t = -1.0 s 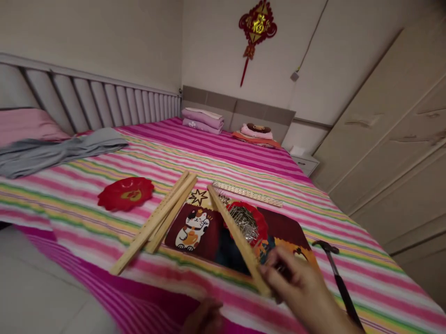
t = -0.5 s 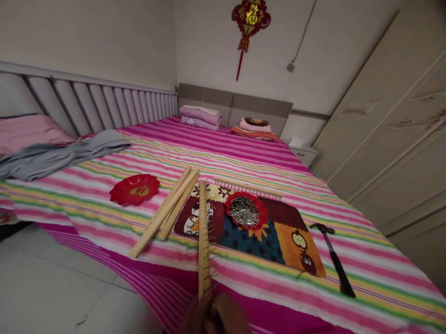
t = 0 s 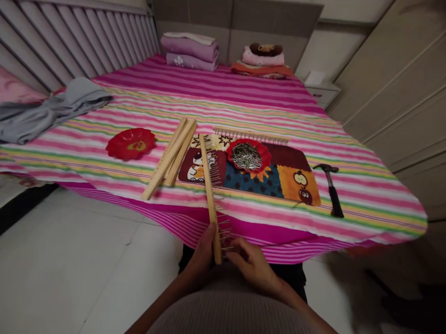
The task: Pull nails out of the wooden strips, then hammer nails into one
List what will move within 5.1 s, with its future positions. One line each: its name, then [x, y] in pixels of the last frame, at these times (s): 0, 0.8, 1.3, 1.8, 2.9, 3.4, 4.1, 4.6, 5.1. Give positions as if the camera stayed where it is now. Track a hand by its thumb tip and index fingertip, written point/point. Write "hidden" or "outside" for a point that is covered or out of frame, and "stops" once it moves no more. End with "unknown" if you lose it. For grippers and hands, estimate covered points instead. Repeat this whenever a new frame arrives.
wooden strip with a row of nails: [210, 197] [212, 186] [211, 181] [211, 182] [214, 182] [213, 181] [213, 181] [213, 183] [218, 185]
small steel nail: hidden [222, 248] [234, 249] [240, 227] [240, 227] [240, 227] [240, 227] [240, 227] hidden
left hand: [213, 220]/[222, 236] [220, 225]/[220, 232] [212, 216]/[215, 230] [212, 215]/[216, 228] [211, 217]/[216, 230] [212, 217]/[214, 232] [211, 216]/[213, 231] [210, 218]/[214, 233] [213, 221]/[217, 235]
right hand: [226, 252]/[226, 249] [220, 251]/[223, 262] [234, 247]/[241, 259] [220, 247]/[221, 249] [244, 233]/[242, 228] [221, 242]/[222, 246] [220, 241]/[222, 248] [221, 239]/[223, 237] [221, 239]/[223, 245]

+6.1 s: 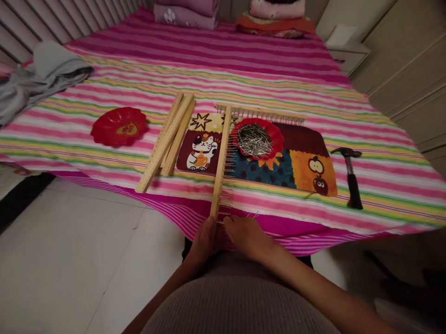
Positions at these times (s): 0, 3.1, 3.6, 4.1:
wooden strip with a row of nails: [220, 176] [214, 187] stops
right hand: [228, 228]/[226, 228] [242, 221]/[241, 213] [219, 217]/[220, 222] [229, 214]/[233, 228]

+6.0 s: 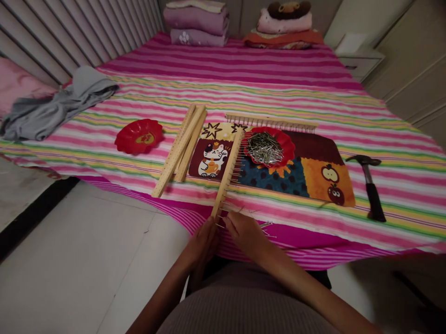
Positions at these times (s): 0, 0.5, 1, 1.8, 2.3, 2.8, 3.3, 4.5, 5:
wooden strip with a row of nails: hidden [219, 203] [216, 203] [211, 213] [214, 214] [202, 205] [215, 209] [199, 216] [223, 219]
right hand: [223, 220]/[227, 229] [241, 223]/[241, 225] [243, 225]/[242, 227] [217, 235]/[218, 235] [224, 241]/[217, 240] [252, 227]/[249, 219] [221, 237]/[221, 238] [237, 227]/[237, 229] [223, 236]/[225, 250]

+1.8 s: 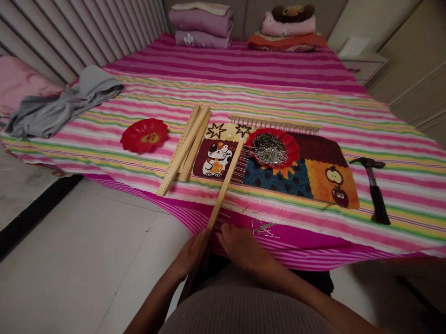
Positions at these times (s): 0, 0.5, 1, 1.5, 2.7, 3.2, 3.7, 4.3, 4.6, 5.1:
wooden strip with a row of nails: [215, 212] [219, 213] [207, 204] [220, 209] [205, 214] [229, 218] [187, 211] [224, 220] [188, 210] [224, 223]
left hand: [209, 227]/[211, 248] [221, 217]/[223, 231] [204, 209]/[204, 227] [219, 216]/[220, 234] [206, 214]/[204, 233] [223, 230]/[226, 239] [194, 207]/[198, 225] [227, 221]/[229, 234] [195, 206]/[197, 224] [222, 223]/[224, 236]
right hand: [221, 235]/[222, 234] [228, 240]/[221, 240] [257, 227]/[253, 219] [226, 236]/[226, 237] [242, 226]/[242, 229] [228, 235]/[230, 249] [239, 240]/[243, 253] [224, 240]/[228, 257] [240, 241]/[247, 254] [226, 240]/[228, 255]

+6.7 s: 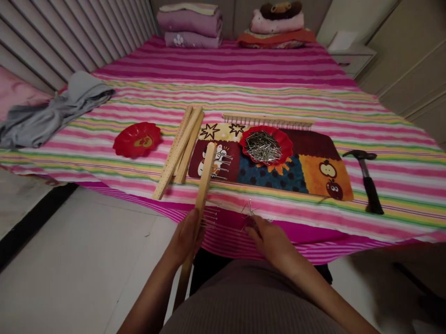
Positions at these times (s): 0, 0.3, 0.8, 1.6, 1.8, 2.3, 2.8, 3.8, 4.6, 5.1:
wooden strip with a row of nails: [197, 219] [217, 225] [181, 226] [212, 231] [193, 228] [211, 240] [196, 234] [213, 241] [191, 242] [209, 241]
left hand: [195, 206]/[196, 228] [217, 217]/[221, 237] [182, 197]/[191, 219] [211, 210]/[212, 231] [192, 202]/[198, 224] [222, 217]/[225, 236] [194, 201]/[201, 224] [215, 215]/[221, 242] [190, 197]/[198, 218] [217, 209]/[215, 228]
right hand: [246, 228]/[247, 230] [223, 238]/[226, 253] [239, 239]/[246, 252] [232, 245]/[239, 257] [247, 233]/[251, 240] [220, 243]/[227, 259] [245, 229]/[244, 232] [228, 233]/[231, 251] [248, 227]/[252, 233] [228, 242]/[235, 252]

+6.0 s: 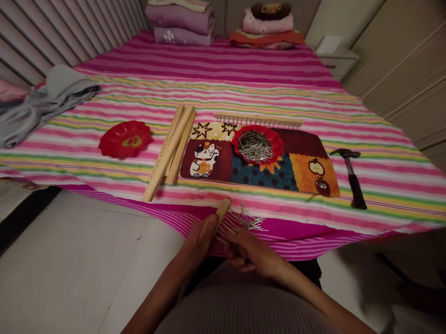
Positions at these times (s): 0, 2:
wooden strip with a row of nails: [203, 248] [167, 258]
left hand: [217, 215]/[222, 237] [181, 197]/[180, 219]
right hand: [225, 231]/[227, 244] [226, 240]/[233, 252]

